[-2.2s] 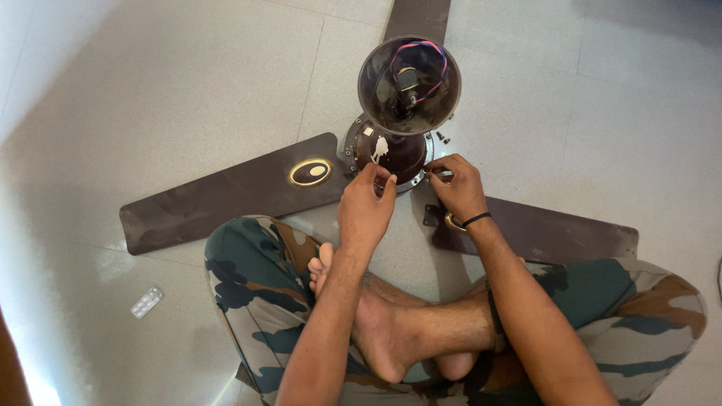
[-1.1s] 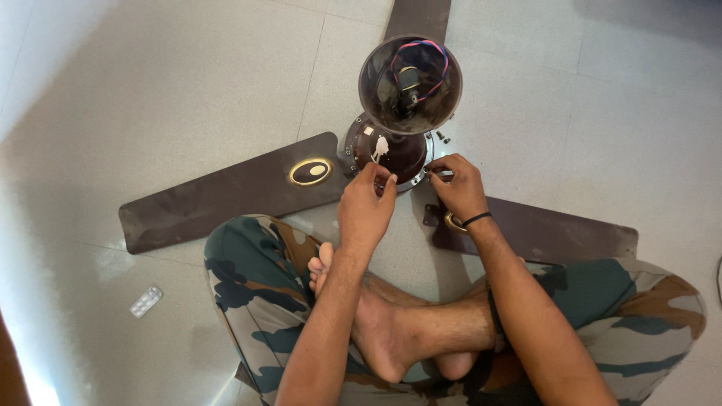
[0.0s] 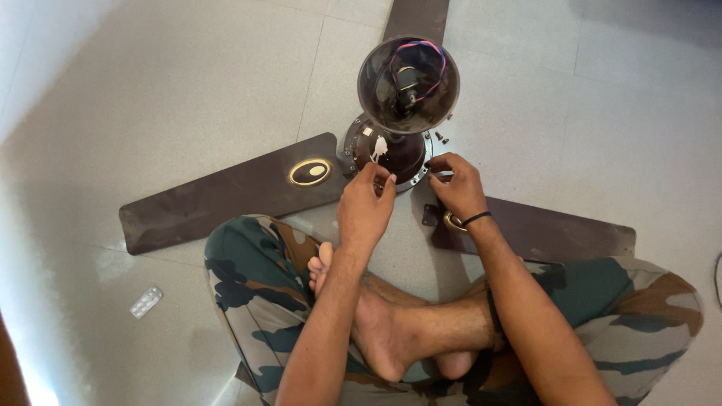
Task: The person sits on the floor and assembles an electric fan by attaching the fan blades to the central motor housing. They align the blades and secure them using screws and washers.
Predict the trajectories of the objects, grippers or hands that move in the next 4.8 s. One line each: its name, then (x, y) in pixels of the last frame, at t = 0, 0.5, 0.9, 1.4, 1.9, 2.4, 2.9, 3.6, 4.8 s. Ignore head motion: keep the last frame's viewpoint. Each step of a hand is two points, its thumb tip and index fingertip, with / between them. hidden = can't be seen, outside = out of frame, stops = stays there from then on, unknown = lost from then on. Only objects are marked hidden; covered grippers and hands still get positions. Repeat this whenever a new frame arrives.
left hand: (394, 179)/(387, 179) (395, 180)/(389, 179) (410, 192)/(403, 189) (414, 204)/(407, 203) (412, 203)/(411, 202) (410, 197)/(416, 199) (411, 200)/(418, 203) (408, 198)/(415, 197) (411, 196)/(411, 196)
right hand: (430, 177)/(430, 165) (433, 176)/(436, 163) (429, 187)/(432, 172) (415, 213)/(414, 199) (415, 208)/(415, 198) (417, 205)/(418, 195) stops

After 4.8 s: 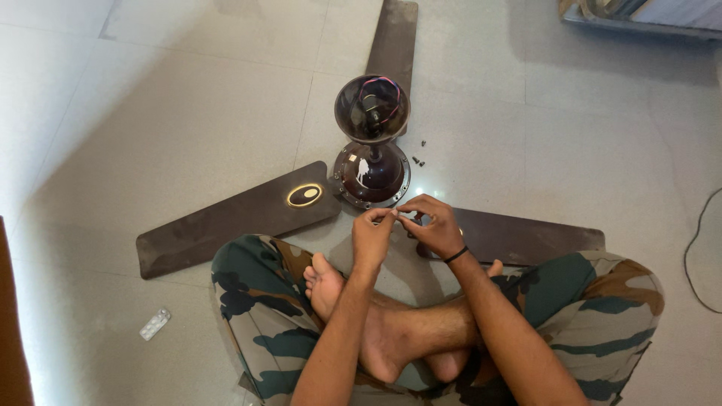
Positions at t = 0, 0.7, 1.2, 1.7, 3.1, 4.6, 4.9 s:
small metal washer: (396, 211) (403, 196) (398, 194) stops
left hand: (394, 211)/(395, 212) (376, 198)/(374, 201) (366, 196)/(365, 196) (365, 196)/(367, 198) (366, 196)/(368, 198) (366, 195)/(368, 198) (342, 195)/(363, 195)
right hand: (398, 218)/(398, 207) (404, 201)/(405, 191) (402, 199)/(400, 191) stops

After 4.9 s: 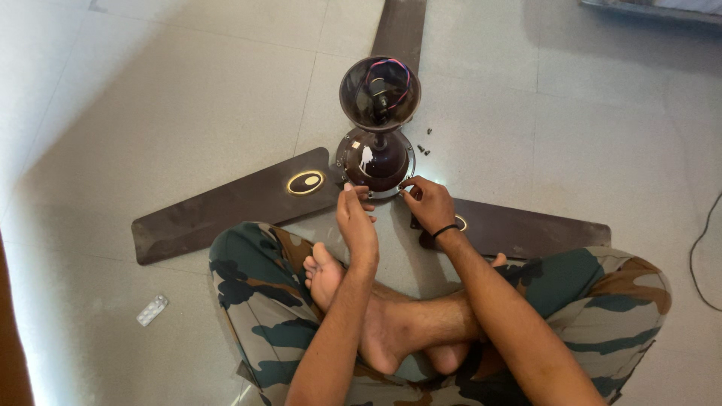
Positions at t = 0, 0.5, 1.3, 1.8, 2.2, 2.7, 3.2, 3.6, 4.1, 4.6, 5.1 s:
brown fan blade with gold oval emblem: (513, 230) (513, 230) (513, 230) (513, 230) (513, 230) (513, 230) (511, 234) (507, 230) (499, 221) (490, 223) (485, 227)
left hand: (347, 188)/(368, 188) (345, 187)/(368, 190) (354, 186)/(371, 192) (383, 193)/(381, 194) (393, 199)/(376, 194) (390, 199)/(376, 197) (389, 201)/(377, 197) (390, 203)/(375, 198) (390, 203)/(375, 196) (391, 203)/(378, 196) (397, 203)/(384, 194)
right hand: (403, 193)/(405, 185) (403, 195)/(404, 186) (405, 190)/(410, 181) (427, 178)/(430, 172) (431, 179)/(435, 174) (444, 232)/(447, 192) (458, 258)/(441, 198) (454, 246)/(448, 193) (451, 237)/(457, 181) (444, 235)/(450, 181) (437, 236)/(439, 183)

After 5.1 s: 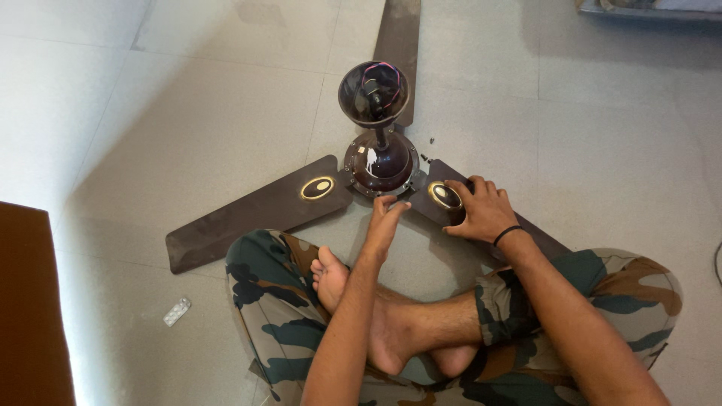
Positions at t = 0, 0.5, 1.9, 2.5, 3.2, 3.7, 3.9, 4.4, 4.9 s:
left hand: (407, 202)/(395, 195) (416, 209)/(403, 200) (419, 211)/(408, 198) (419, 213)/(408, 199) (419, 213)/(408, 195) (418, 213)/(406, 195) (419, 212)/(409, 195) (421, 214)/(411, 198) (423, 216)/(413, 202)

